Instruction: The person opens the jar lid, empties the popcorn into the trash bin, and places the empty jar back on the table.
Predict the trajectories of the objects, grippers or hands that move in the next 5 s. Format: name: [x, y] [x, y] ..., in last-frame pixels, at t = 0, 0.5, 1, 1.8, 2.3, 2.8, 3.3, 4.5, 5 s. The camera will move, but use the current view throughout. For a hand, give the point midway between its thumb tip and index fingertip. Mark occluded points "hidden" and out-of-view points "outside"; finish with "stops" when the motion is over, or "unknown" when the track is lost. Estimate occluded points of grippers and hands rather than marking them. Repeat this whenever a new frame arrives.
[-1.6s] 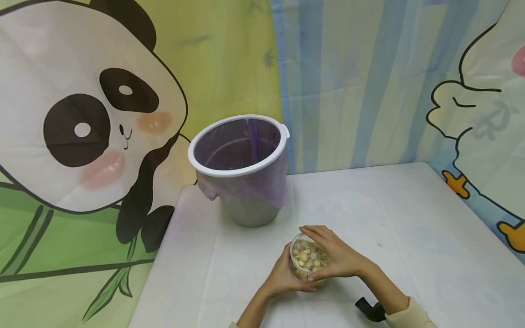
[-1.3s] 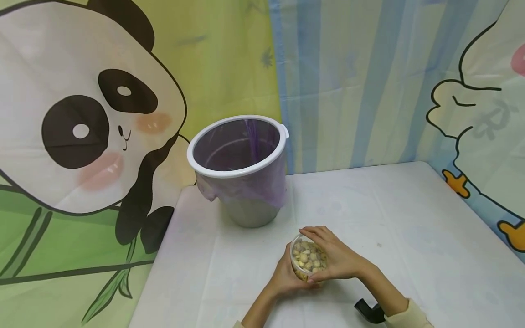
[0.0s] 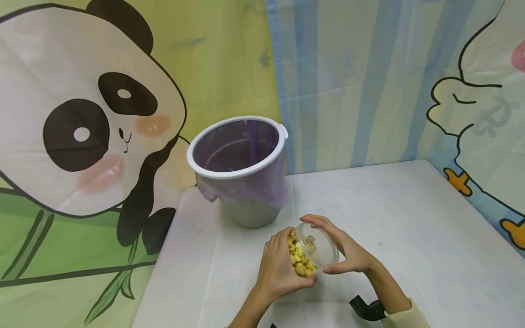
clear plastic jar: [304, 255] [307, 255] [310, 268] [304, 249] stops
clear round jar lid: [317, 244] [322, 246] [325, 254] [321, 242] [319, 245] [315, 245] [314, 242] [313, 248] [314, 247]
yellow popcorn: [301, 256] [306, 257] [310, 268] [303, 253] [302, 254] stops
left hand: [303, 253] [308, 255] [313, 259] [302, 249] [301, 251] stops

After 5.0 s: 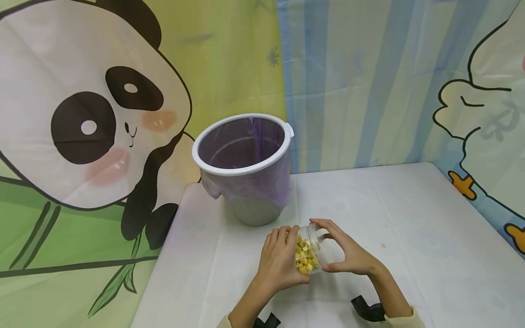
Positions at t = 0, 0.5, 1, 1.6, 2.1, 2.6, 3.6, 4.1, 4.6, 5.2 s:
clear plastic jar: [305, 251] [305, 250] [305, 251] [308, 250] [307, 250] [307, 250] [306, 252] [301, 251] [288, 238] [240, 145]
clear round jar lid: [319, 246] [320, 244] [328, 245] [360, 226] [366, 233] [366, 233] [384, 243] stops
yellow popcorn: [304, 255] [303, 255] [305, 255] [306, 255] [306, 255] [305, 256] [305, 257] [300, 256] [286, 243] [237, 150]
left hand: [302, 252] [303, 252] [303, 253] [302, 253] [302, 252] [302, 253] [301, 254] [296, 254] [283, 240] [232, 147]
right hand: [315, 245] [316, 243] [328, 245] [355, 226] [363, 231] [363, 233] [296, 136] [278, 136] stops

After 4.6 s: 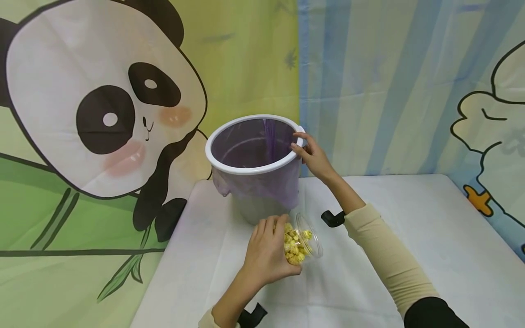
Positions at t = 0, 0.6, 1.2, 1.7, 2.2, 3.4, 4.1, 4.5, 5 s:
clear plastic jar: [297, 241] [255, 145] [235, 116] [234, 128] [233, 130] [240, 125] [245, 124] [244, 124] [248, 132]
yellow popcorn: [294, 245] [252, 149] [235, 119] [238, 130] [245, 138] [245, 137] [242, 138] hidden hidden
left hand: [292, 242] [247, 147] [231, 114] [232, 123] [233, 126] [239, 117] [244, 118] [245, 118] [245, 127]

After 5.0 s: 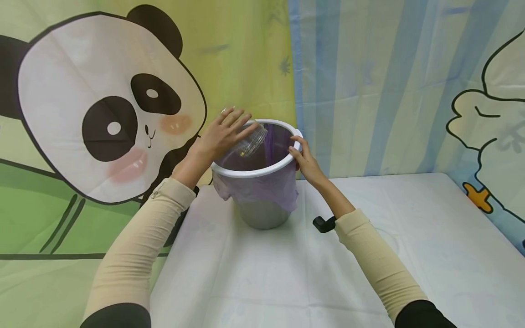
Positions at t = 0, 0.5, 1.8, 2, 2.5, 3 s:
clear plastic jar: [245, 136] [248, 140] [263, 206] [277, 231] [298, 251] [302, 256]
left hand: [242, 131] [245, 139] [264, 209] [278, 234] [297, 255] [301, 260]

